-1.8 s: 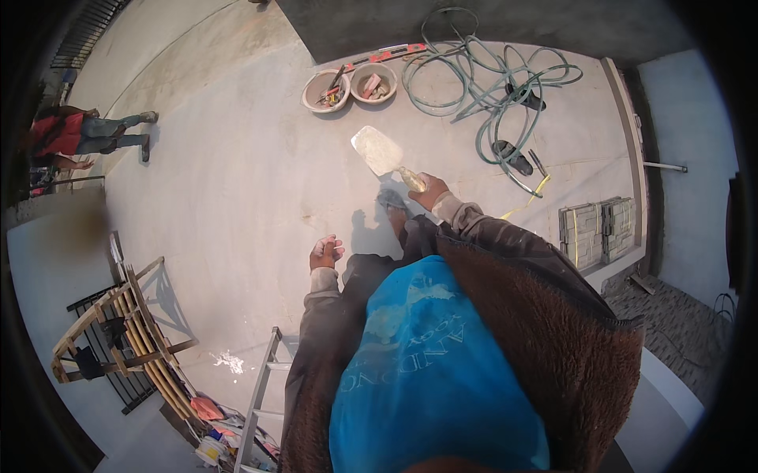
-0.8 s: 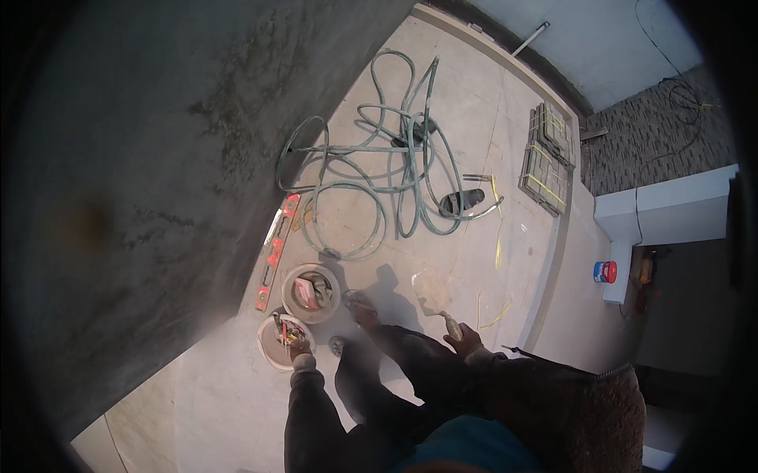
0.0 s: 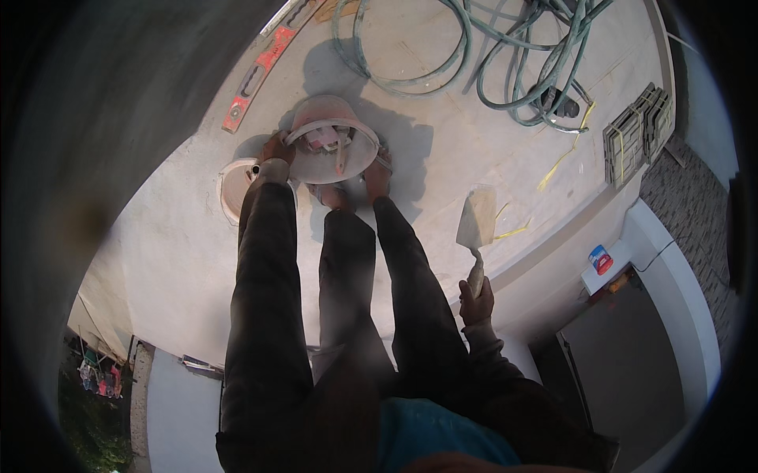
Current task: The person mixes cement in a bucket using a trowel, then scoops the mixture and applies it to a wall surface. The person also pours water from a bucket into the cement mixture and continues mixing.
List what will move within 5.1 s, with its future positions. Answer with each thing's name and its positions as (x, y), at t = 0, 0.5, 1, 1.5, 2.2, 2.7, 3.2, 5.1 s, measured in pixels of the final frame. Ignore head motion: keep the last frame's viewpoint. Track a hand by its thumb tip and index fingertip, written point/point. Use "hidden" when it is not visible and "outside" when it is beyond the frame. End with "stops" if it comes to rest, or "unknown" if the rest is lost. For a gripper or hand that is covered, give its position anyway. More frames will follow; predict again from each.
steel trowel with wooden handle: (476, 234) (474, 233) (492, 217) (355, 274) (105, 286) (23, 204) (48, 178) hidden
cement-stained orange water bucket: (330, 142) (316, 113) (293, 168) (232, 391) (140, 403) (59, 358) hidden hidden
bunch of tools: pink float, brush and sticks: (328, 140) (313, 109) (292, 157) (234, 387) (144, 401) (63, 357) hidden hidden
left hand: (293, 144)/(290, 134) (283, 130)/(281, 114) (296, 199)/(287, 181) (264, 367)/(254, 354) (170, 382)/(172, 374) (78, 324)/(78, 318) unknown
right hand: (460, 282)/(467, 285) (462, 282)/(470, 283) (475, 263)/(482, 264) (380, 322)/(399, 307) (131, 322)/(138, 285) (34, 235)/(42, 207) (47, 210)/(64, 207) unknown

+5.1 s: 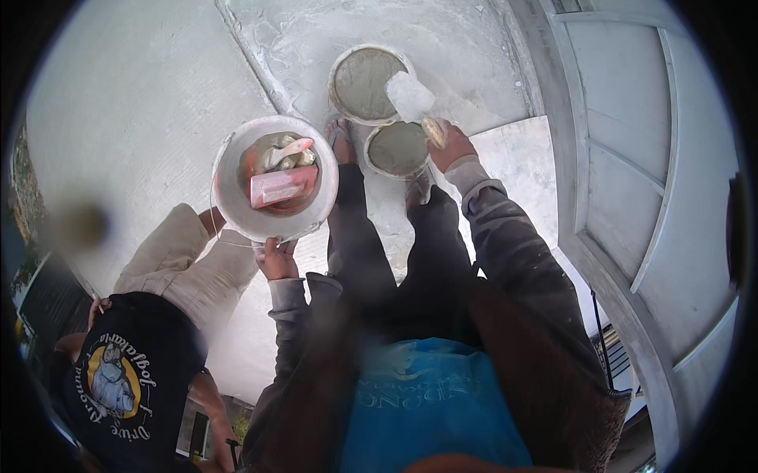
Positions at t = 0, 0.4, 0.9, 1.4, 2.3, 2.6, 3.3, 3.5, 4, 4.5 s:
steel trowel with wooden handle: (417, 106) (390, 89) (382, 97) (359, 77) (202, 179) stops
cement-stained orange water bucket: (275, 179) (285, 139) (279, 155) (291, 178) (288, 193) (278, 193) (294, 186) (294, 191) (292, 206) (288, 204)
mortar bucket with yellow handle: (371, 84) (371, 84) (376, 88) (352, 76) (216, 156) stops
orange mortar bucket with wire handle: (398, 149) (398, 149) (398, 149) (398, 149) (398, 149) (409, 161) (438, 115) (430, 97) (378, 105) (378, 105)
bunch of tools: pink float, brush and sticks: (282, 175) (291, 138) (287, 154) (299, 174) (298, 189) (287, 190) (297, 180) (296, 183) (286, 196) (282, 200)
left hand: (277, 238)/(267, 227) (270, 186)/(259, 172) (268, 203)/(261, 192) (292, 221)/(281, 215) (293, 238)/(280, 231) (282, 234)/(271, 225) (286, 249)/(270, 233) (285, 251)/(270, 234) (281, 259)/(267, 239) (274, 250)/(264, 234)
right hand: (432, 146)/(443, 129) (382, 107)/(391, 102) (403, 118)/(406, 120) (370, 87)/(373, 90) (390, 140)/(403, 141) (426, 190)/(429, 195) (469, 126)/(467, 127) (455, 103)/(454, 102) (304, 207)/(285, 182) (294, 220)/(284, 201)

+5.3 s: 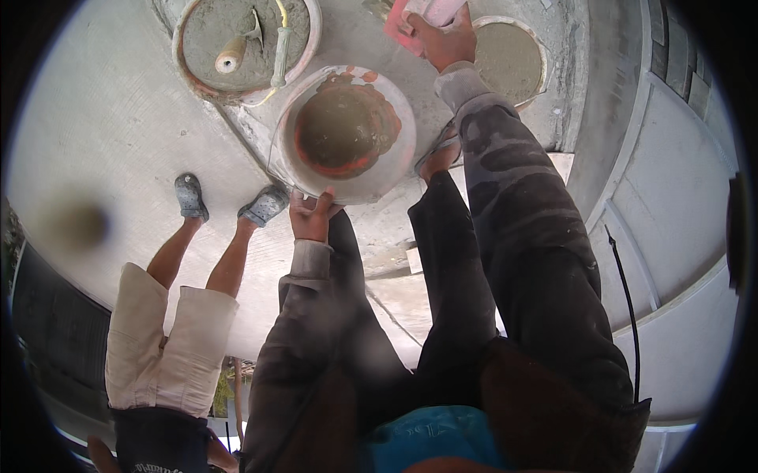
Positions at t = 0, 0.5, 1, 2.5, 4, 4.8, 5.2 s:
steel trowel with wooden handle: (240, 45) (240, 45) (263, 18) (532, 92) (530, 112) outside (563, 80)
cement-stained orange water bucket: (346, 135) (334, 155) (311, 186) (383, 128) (370, 153) (326, 187) (353, 174)
bunch of tools: pink float, brush and sticks: (424, 19) outside stops
left hand: (330, 189)/(314, 175) (320, 214)/(305, 198) (314, 239)/(299, 222) (366, 190)/(346, 171) (353, 218)/(336, 201) (321, 248)/(304, 232) (345, 240)/(321, 222)
right hand: (408, 15)/outside outside (255, 54)/(259, 35) (534, 136)/(546, 135) (534, 147)/(531, 154) (394, 97)/(411, 52) (572, 102)/(577, 101)

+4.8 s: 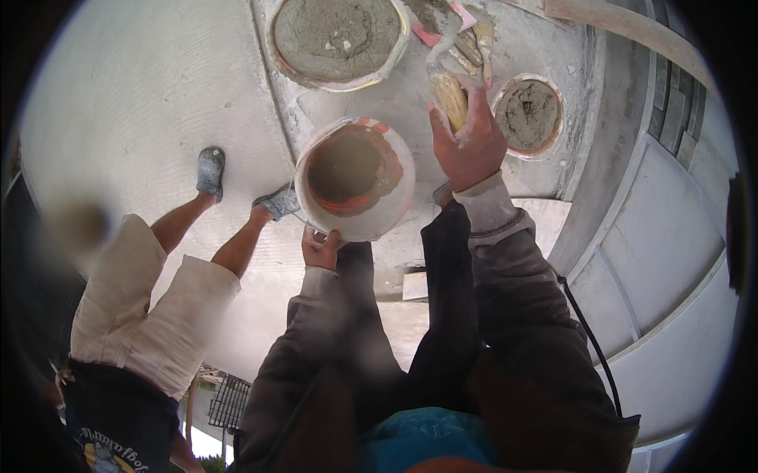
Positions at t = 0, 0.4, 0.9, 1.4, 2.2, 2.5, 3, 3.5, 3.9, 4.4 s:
steel trowel with wooden handle: (438, 41) (569, 134) (529, 142) (522, 128) (537, 148) (529, 112) (429, 42) (579, 137) (539, 141) (548, 144)
cement-stained orange water bucket: (354, 179) (380, 173) (408, 172) (410, 175) (405, 176) (397, 176) (391, 177) (408, 178) (416, 179) (427, 183)
left hand: (338, 228)/(324, 213) (362, 224)/(344, 206) (389, 223)/(372, 203) (397, 226)/(377, 204) (388, 229)/(367, 209) (378, 229)/(360, 210) (372, 230)/(357, 213) (388, 230)/(370, 211) (398, 232)/(379, 211) (413, 235)/(394, 215)
right hand: (439, 114)/(457, 86) (569, 152)/(574, 151) (529, 153)/(523, 160) (522, 139)/(509, 144) (538, 176)/(532, 177) (543, 159)/(538, 161) (438, 80)/(458, 66) (575, 158)/(581, 158) (535, 155)/(540, 152) (552, 164)/(546, 163)

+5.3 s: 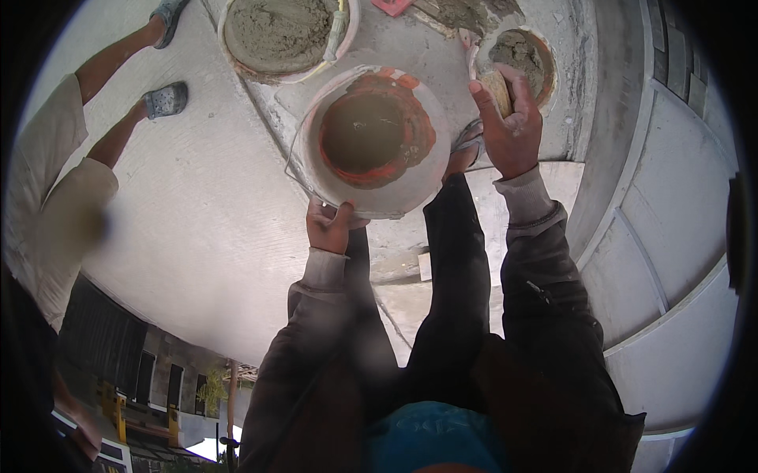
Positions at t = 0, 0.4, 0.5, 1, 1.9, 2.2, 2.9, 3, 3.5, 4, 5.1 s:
steel trowel with wooden handle: (468, 33) (559, 116) (552, 116) (537, 115) (509, 87) (513, 84) (522, 80) (527, 87) (546, 110) hidden hidden
cement-stained orange water bucket: (373, 141) (461, 90) (485, 83) (519, 79) (394, 82) (400, 93) (407, 97) (419, 95) (533, 233) (647, 315) (691, 317)
left hand: (349, 200)/(338, 185) (437, 143)/(416, 125) (467, 131)/(445, 115) (513, 118)/(490, 109) (358, 126)/(345, 110) (360, 136)/(348, 122) (366, 143)/(354, 125) (376, 142)/(363, 124) (456, 320)/(448, 294) (624, 349)/(634, 315) (669, 343)/(693, 310)
right hand: (471, 86)/(487, 69) (555, 156)/(559, 155) (548, 154)/(553, 153) (532, 146)/(532, 143) (521, 111)/(520, 101) (504, 75)/(508, 76) (510, 96)/(515, 94) (521, 92)/(527, 88) (469, 170)/(453, 154) unknown

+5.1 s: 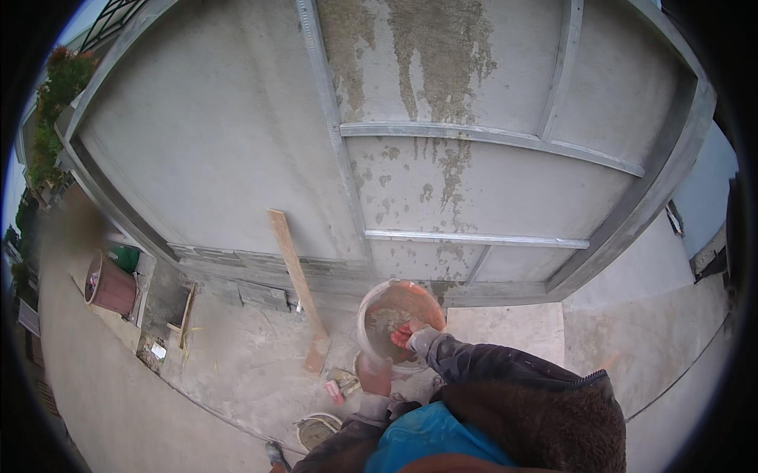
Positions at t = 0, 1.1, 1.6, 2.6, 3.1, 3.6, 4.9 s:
cement-stained orange water bucket: (400, 323) (418, 330) (466, 327) (512, 303) (529, 303) (515, 306) (470, 320)
left hand: (382, 365)/(369, 357) (408, 357)/(399, 350) (445, 359)/(436, 351) (495, 325)/(486, 317) (512, 327)/(504, 317) (502, 328)/(494, 322) (463, 341)/(451, 336)
right hand: (400, 321)/(394, 324) (465, 238)/(457, 229) (454, 332)/(446, 330) (547, 244)/(542, 237) (511, 308)/(503, 309) (547, 244)/(538, 242) (533, 243)/(525, 241)

